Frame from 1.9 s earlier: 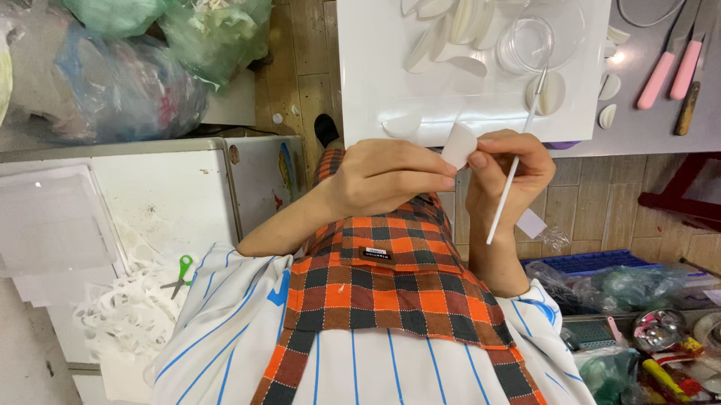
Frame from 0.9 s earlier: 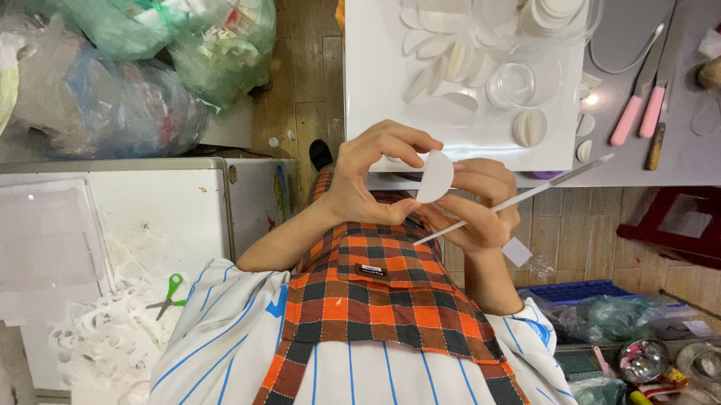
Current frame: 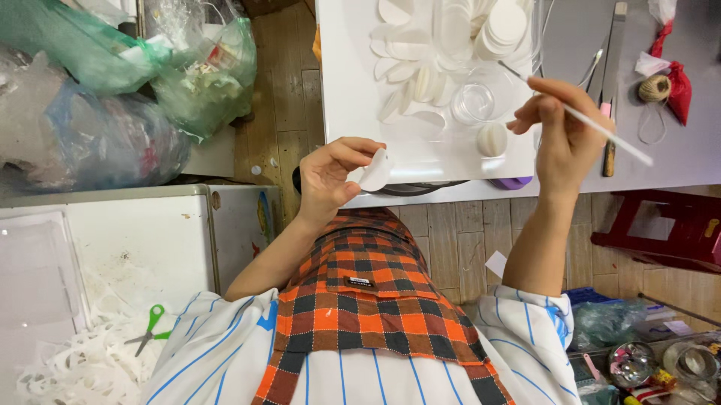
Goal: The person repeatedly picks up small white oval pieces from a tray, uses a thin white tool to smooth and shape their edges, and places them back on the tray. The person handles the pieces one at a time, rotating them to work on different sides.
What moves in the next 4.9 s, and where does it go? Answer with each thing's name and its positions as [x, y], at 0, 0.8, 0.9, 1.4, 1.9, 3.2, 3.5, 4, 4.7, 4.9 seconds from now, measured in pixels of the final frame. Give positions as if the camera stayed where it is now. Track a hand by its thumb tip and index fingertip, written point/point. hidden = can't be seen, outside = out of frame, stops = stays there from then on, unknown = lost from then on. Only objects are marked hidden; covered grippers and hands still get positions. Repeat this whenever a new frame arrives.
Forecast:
thin white brush: [572, 111] [552, 190] [534, 200] [521, 180] [417, 175] [435, 193] [434, 190] [446, 188] [450, 172] [429, 173]
layered white paper ornament: [375, 170] [395, 168] [400, 170] [396, 175] [354, 142] [400, 178] [403, 177] [405, 180] [401, 172] [397, 177]
left hand: [359, 187]/[367, 162] [363, 165]/[390, 159] [368, 167]/[396, 162] [363, 171]/[390, 165] [325, 144]/[349, 135] [386, 199]/[390, 171] [388, 199]/[391, 171] [396, 181]/[400, 171] [390, 173]/[385, 159] [392, 172]/[389, 163]
right hand: [546, 96]/[537, 81] [536, 196]/[499, 174] [513, 215]/[477, 186] [494, 186]/[469, 165] [398, 189]/[399, 157] [412, 185]/[410, 182] [411, 183]/[411, 182] [413, 181]/[420, 184] [412, 168]/[418, 159] [410, 166]/[411, 146]

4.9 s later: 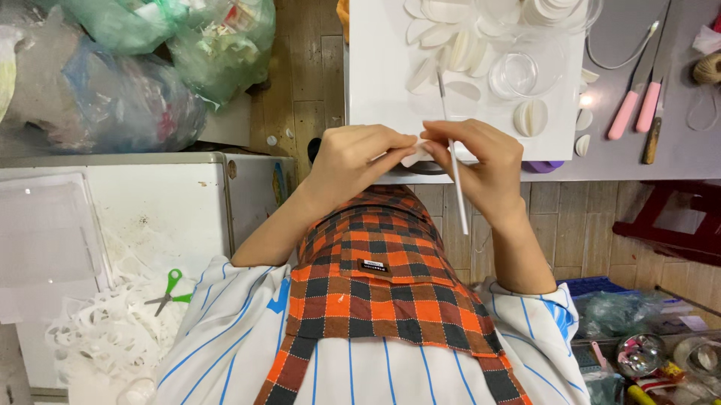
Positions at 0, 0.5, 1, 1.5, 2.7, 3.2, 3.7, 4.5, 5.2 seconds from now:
thin white brush: [452, 152] [589, 42] [512, 187] [488, 224] [503, 186] [496, 183] [506, 181] [507, 152] [508, 149]
layered white paper ornament: [417, 154] [403, 148] [413, 145] [410, 136] [456, 191] [450, 189] [456, 180] [444, 143] [444, 143]
left hand: [412, 149]/[409, 138] [389, 141]/[391, 129] [402, 130]/[411, 123] [398, 124]/[406, 112] outside outside outside [423, 144]/[414, 151] [429, 132]/[431, 115]
right hand: [431, 143]/[434, 121] [565, 33]/[562, 36] [496, 182]/[495, 160] [460, 223]/[454, 204] [470, 190]/[478, 182] [462, 186]/[470, 179] [468, 179]/[481, 173] [455, 142]/[472, 139] [459, 142]/[476, 137]

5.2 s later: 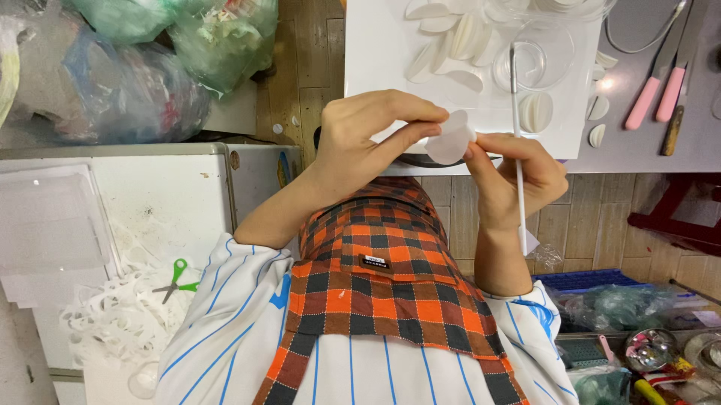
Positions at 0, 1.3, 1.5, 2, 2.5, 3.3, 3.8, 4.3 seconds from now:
thin white brush: [518, 149] [491, 139] [487, 143] [485, 149] [511, 146] [498, 149] [489, 153] [488, 155]
layered white paper ornament: [451, 142] [447, 162] [442, 167] [438, 176] [457, 152] [450, 154] [434, 143] [427, 143]
left hand: [434, 132]/[436, 114] [444, 171]/[451, 139] [441, 149]/[444, 140] [442, 163]/[439, 146] [449, 194]/[464, 123] [435, 196]/[449, 139] [440, 163]/[445, 111] [441, 171]/[440, 104]
right hand: [467, 140]/[485, 136] [457, 158]/[468, 142] [454, 163]/[465, 147] [448, 170]/[458, 152] [470, 180]/[497, 150] [457, 175]/[486, 162] [447, 181]/[471, 155] [443, 178]/[469, 163]

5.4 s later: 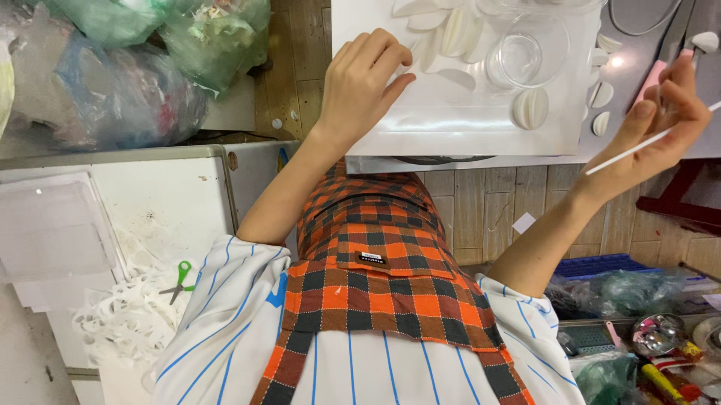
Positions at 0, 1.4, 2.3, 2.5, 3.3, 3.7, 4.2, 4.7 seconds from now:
thin white brush: [665, 133] [515, 165] [514, 163] [538, 157] [542, 153] [540, 146] [523, 143] [500, 134]
folded white paper oval: hidden [464, 142] [464, 142] [491, 138] [496, 132] [486, 133] [482, 135] [453, 124]
folded white paper oval: hidden hidden hidden outside hidden hidden [276, 121] [414, 121]
left hand: [410, 76]/[404, 65] [437, 40]/[437, 14] unknown
right hand: [647, 103]/[660, 89] [475, 147]/[482, 142] [475, 147]/[484, 139] [498, 140]/[502, 133] [508, 133]/[507, 131] [499, 130]/[504, 128] [488, 131]/[486, 129] [459, 120]/[461, 113]

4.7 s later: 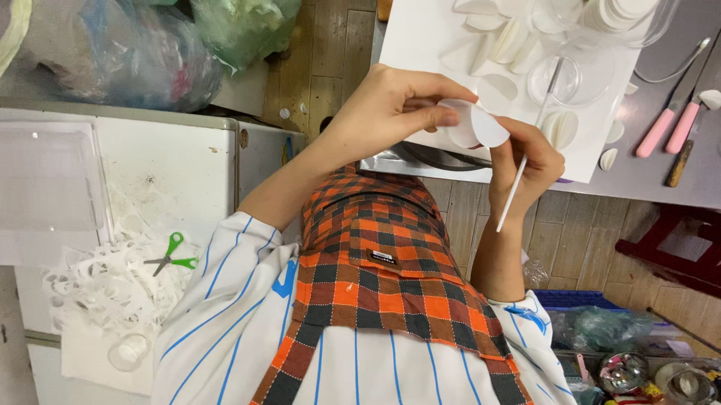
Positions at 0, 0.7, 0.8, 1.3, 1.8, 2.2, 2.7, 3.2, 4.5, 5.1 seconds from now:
thin white brush: [530, 144] [508, 162] [509, 161] [534, 150] [530, 155] [541, 160] [536, 159] [547, 169] [646, 74] [614, 195]
folded white paper oval: [484, 128] [473, 133] [469, 134] [477, 121] [481, 142] [486, 151] [496, 145] [488, 158] [429, 136] [462, 152]
left hand: [456, 117]/[472, 96] [460, 115]/[482, 92] [462, 118]/[487, 90] [478, 126]/[501, 72] [485, 127]/[503, 93] [470, 138]/[490, 122] [468, 174]/[482, 165] [472, 179]/[481, 149] [408, 139]/[422, 126] [434, 145]/[454, 142]
right hand: [492, 125]/[494, 118] [482, 146]/[464, 150] [478, 152]/[472, 146] [484, 139]/[498, 131] [496, 164]/[497, 140] [513, 162]/[504, 150] [512, 162]/[514, 136] [501, 159]/[514, 152] [614, 63]/[614, 74] [611, 206]/[577, 175]

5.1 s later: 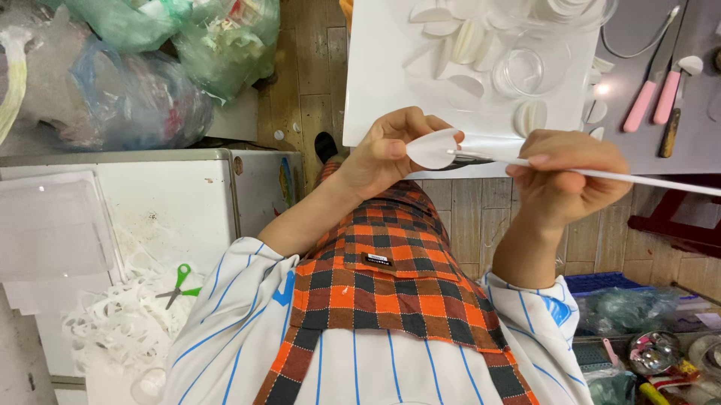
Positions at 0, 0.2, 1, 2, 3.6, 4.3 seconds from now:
thin white brush: [580, 171] [565, 171] [586, 68] [541, 158] [528, 145] [509, 124]
folded white paper oval: [433, 149] [439, 160] [435, 136] hidden [465, 140] [447, 115]
folded white paper oval: hidden hidden hidden hidden [429, 26] [439, 109]
left hand: [403, 145]/[426, 140] [409, 155]/[433, 148] [419, 159]/[424, 108] [424, 128]/[440, 118] [423, 12]/[414, 12] [432, 121]/[422, 120]
right hand: [577, 182]/[545, 156] [543, 188]/[512, 158] [553, 53]/[567, 63] [507, 147]/[503, 135] [477, 140]/[513, 142] [453, 116]/[489, 121]

